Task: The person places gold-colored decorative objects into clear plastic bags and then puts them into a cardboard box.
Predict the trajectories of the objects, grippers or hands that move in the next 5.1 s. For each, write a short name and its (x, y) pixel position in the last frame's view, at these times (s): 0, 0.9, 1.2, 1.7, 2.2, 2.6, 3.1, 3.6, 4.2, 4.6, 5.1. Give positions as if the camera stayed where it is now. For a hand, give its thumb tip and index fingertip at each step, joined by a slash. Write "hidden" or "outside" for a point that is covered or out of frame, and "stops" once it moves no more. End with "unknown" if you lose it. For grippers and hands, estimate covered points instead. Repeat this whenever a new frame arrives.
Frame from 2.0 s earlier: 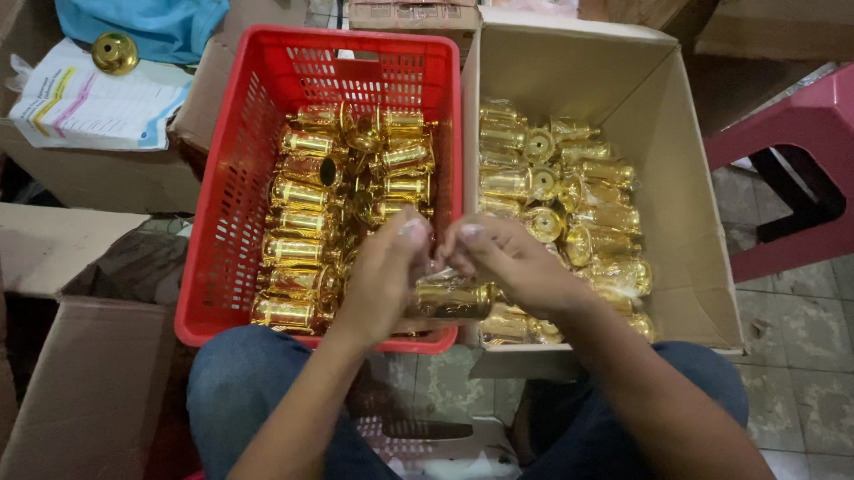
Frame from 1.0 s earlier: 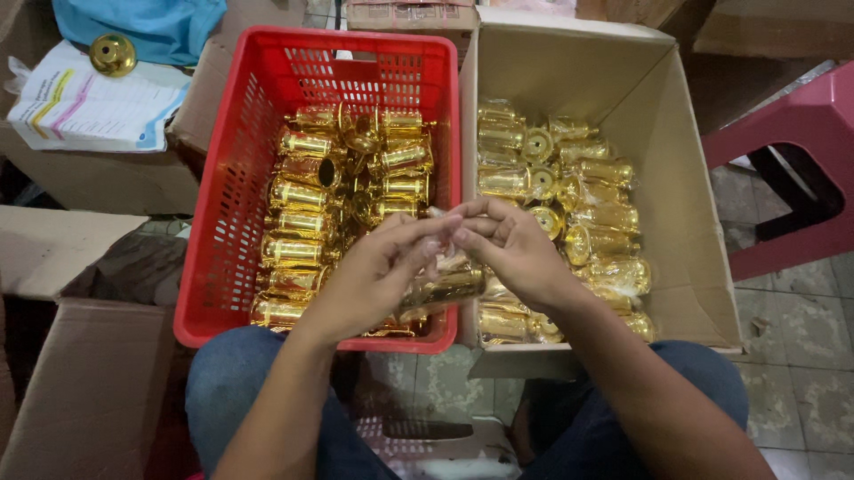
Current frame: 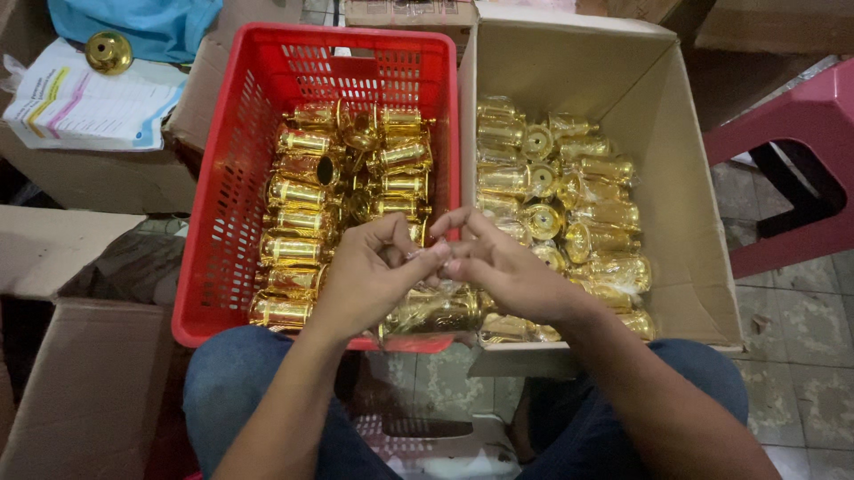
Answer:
gold trophy cup in clear plastic bag: (430, 309) (432, 288) (428, 279) (429, 273) (430, 293) (450, 269) (442, 297) (438, 292) (453, 298) (458, 302) (451, 295)
left hand: (438, 257)/(413, 266) (424, 248)/(407, 270) (431, 245)/(414, 264) (442, 258)/(431, 266) (415, 239)/(405, 249) (430, 234)/(420, 245) (417, 226)/(403, 242) (443, 264)/(434, 251) (449, 260)/(444, 274) (448, 266)/(438, 285) (454, 263)/(448, 261)
right hand: (443, 261)/(427, 237) (435, 251)/(431, 217) (439, 249)/(424, 241) (432, 288)/(435, 274) (468, 257)/(476, 269) (457, 244)/(473, 244) (422, 294)/(419, 271) (456, 254)/(448, 264) (458, 261)/(467, 259) (441, 269)/(456, 264) (454, 257)/(468, 252)

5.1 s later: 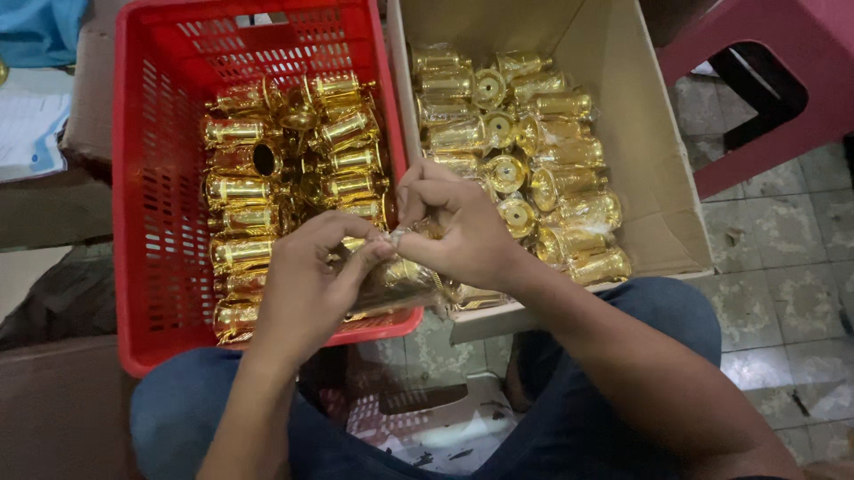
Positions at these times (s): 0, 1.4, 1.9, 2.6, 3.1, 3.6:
gold trophy cup in clear plastic bag: (396, 280) (418, 136) (532, 65) (536, 73) (538, 78) (520, 65)
left hand: (393, 245)/(387, 243) (380, 230)/(404, 199) unknown
right hand: (394, 237)/(408, 229) (436, 169)/(423, 111) (523, 92)/(540, 65) (516, 83)/(533, 57) (509, 84)/(525, 61) (506, 86)/(538, 81)

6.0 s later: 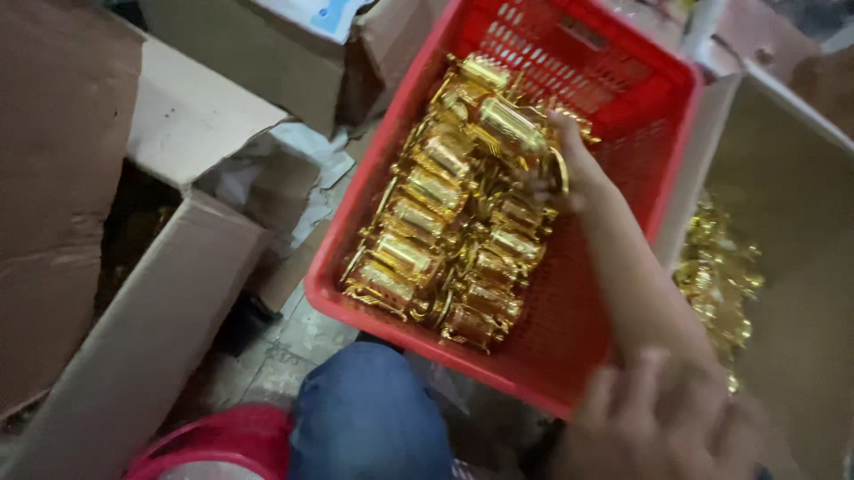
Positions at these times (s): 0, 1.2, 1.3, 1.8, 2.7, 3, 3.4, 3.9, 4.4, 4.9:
gold trophy cup with handles: (514, 131) (587, 309) (585, 311) (585, 334) (578, 269) (596, 279) (812, 282) (796, 279) (808, 279) (791, 274)
left hand: (726, 394)/(723, 403) (748, 411)/(690, 333) (749, 419)/(698, 343) outside/(833, 427) (738, 424)/outside outside outside/(224, 459) outside/(229, 472) outside outside
right hand: (554, 114)/(527, 154) outside outside/(853, 331) outside/(834, 351) outside outside outside outside outside outside

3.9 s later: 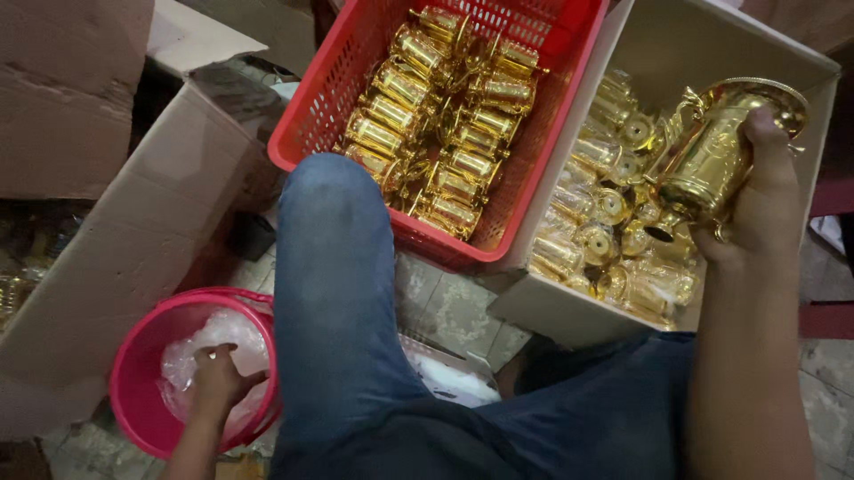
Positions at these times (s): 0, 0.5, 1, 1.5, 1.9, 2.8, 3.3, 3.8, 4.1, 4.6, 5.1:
gold trophy cup with handles: (718, 153) (735, 155) (721, 156) (711, 161) (690, 177) (645, 241) (597, 176) (616, 168) (613, 168) (564, 204) (585, 205)
clear plastic bag: hidden (222, 359) (194, 364) (206, 352) (183, 267) (518, 120) (611, 78) (601, 56) (584, 79) (589, 104) (591, 105)
left hand: (266, 374)/(235, 348) (215, 356)/(211, 362) (169, 330)/(170, 361) (176, 345)/(171, 331) (147, 257)/(162, 259) (457, 104)/(472, 75) (559, 67)/(559, 53) (525, 76)/(532, 84) (499, 94)/(546, 81) (559, 117)/(568, 108) (515, 109)/(546, 127)
right hand: (757, 110)/(729, 109) (774, 114)/(743, 113) (759, 112)/(745, 115) (736, 118)/(751, 132) (713, 146)/(719, 120) (653, 266)/(644, 144) (571, 199)/(590, 137) (591, 193)/(608, 137) (586, 194)/(606, 143) (540, 232)/(534, 173) (566, 236)/(566, 182)

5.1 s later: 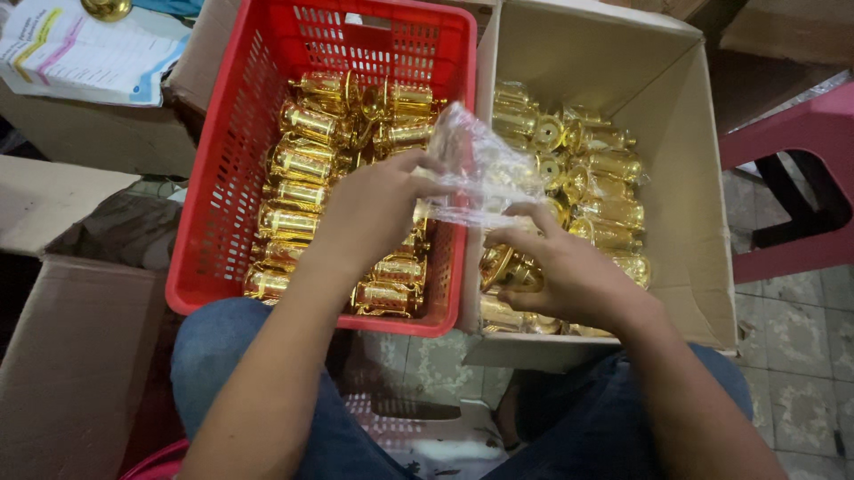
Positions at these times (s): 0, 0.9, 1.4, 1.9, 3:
gold trophy cup with handles: (514, 267) (509, 251) (506, 249) (511, 244) (504, 272)
clear plastic bag: (483, 171) (455, 172) (445, 166) (452, 150) (450, 169)
left hand: (408, 200)/(446, 207) (376, 171)/(405, 191) (367, 179)/(392, 151) (385, 159)/(397, 147) (393, 196)/(429, 142)
right hand: (506, 305)/(488, 247) (501, 281)/(484, 231) (499, 276)/(482, 224) (503, 269)/(488, 220) (501, 311)/(480, 260)

